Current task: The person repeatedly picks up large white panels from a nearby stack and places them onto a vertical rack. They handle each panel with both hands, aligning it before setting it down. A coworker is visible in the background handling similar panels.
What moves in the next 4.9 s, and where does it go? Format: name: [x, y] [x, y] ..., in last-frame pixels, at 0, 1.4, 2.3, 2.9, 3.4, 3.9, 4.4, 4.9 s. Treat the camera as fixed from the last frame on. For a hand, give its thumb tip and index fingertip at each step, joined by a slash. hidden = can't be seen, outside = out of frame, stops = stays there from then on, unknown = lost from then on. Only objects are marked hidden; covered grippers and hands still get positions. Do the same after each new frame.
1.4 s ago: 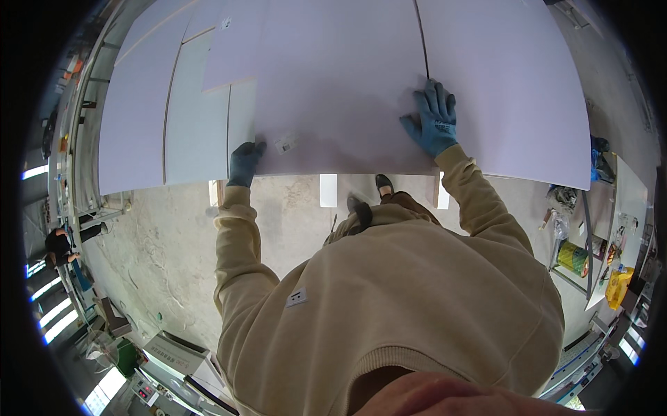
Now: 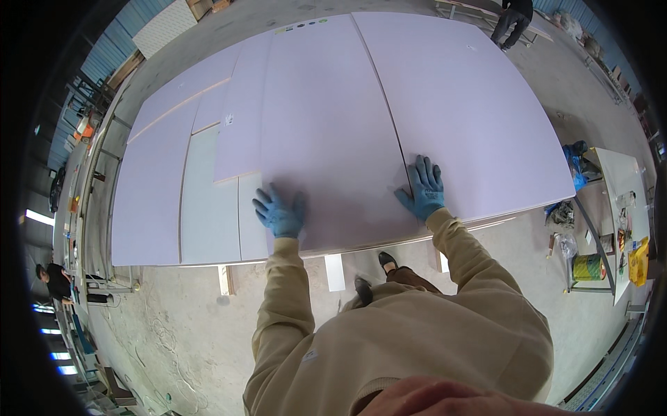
long pale lilac panel: [325, 116] [328, 116] [319, 105] stops
left hand: [301, 196]/[271, 184] [288, 175]/[262, 178] [437, 210]/[429, 182] [435, 209]/[425, 181] [448, 212]/[436, 184] [449, 213]/[436, 185] [444, 211]/[432, 183] [438, 210]/[429, 181]
right hand: [399, 191]/[413, 165] [398, 191]/[412, 166] [491, 267]/[505, 252] [507, 298]/[514, 293] [485, 282]/[491, 275] [483, 290]/[488, 287] [477, 292]/[479, 289] [487, 291]/[486, 293]

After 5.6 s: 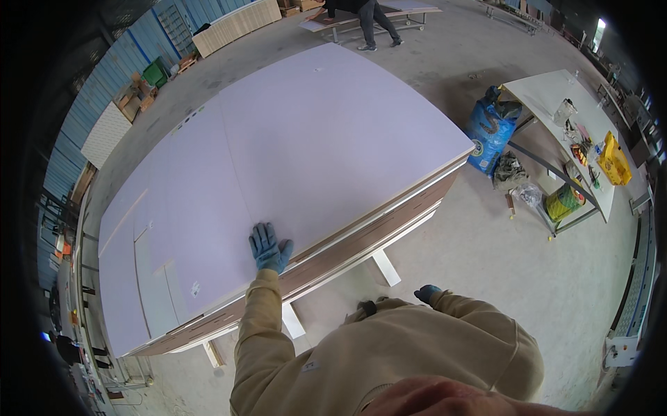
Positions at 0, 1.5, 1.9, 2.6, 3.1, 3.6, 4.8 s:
left hand: [289, 243]/[268, 223] [392, 193]/[372, 172] [397, 202]/[375, 174] [467, 125]/[457, 104] [447, 94]/[435, 82] [414, 46]/[407, 37] [329, 34]/[327, 37]
right hand: [414, 292]/[419, 295] [488, 291]/[490, 294] [509, 257]/[509, 263] [512, 212]/[516, 221] [486, 141]/[488, 145] [455, 97]/[455, 100] [378, 48]/[383, 51]

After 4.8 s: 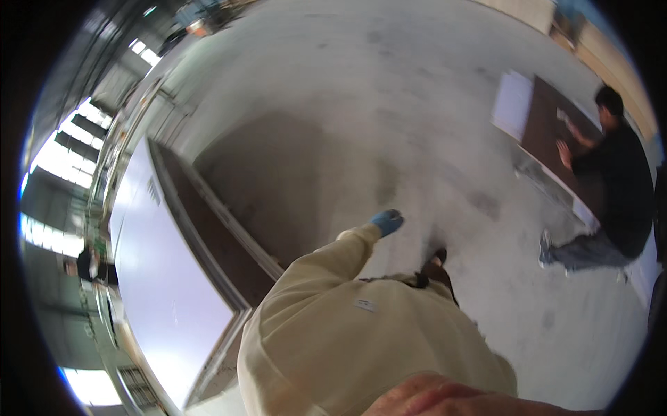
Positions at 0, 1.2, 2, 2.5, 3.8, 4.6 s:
large brown and white panel: [561, 140] [561, 140] [579, 141] [582, 143] [589, 132] [595, 83]
left hand: [401, 222]/[397, 219] [479, 85]/[476, 86] [529, 85]/[525, 90] [532, 89]/[530, 93] [542, 82]/[539, 85] [546, 10]/[552, 13]
right hand: [458, 313]/[461, 320] [500, 166]/[498, 177] [515, 156]/[504, 158] [519, 154]/[517, 152] [536, 132]/[537, 136] [509, 120]/[512, 121]

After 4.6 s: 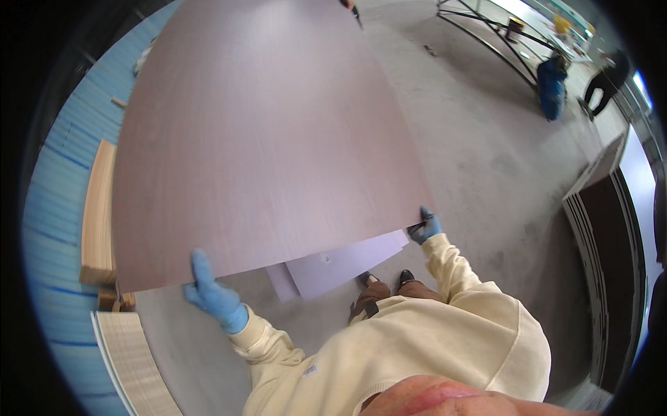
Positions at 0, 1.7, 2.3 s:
large brown and white panel: [266, 120] [521, 255] [546, 241]
left hand: [196, 252]/[185, 241] [331, 299]/[333, 291] [336, 248]/[343, 244]
right hand: [422, 206]/[416, 204] [486, 382]/[489, 373] [492, 381]/[496, 368]

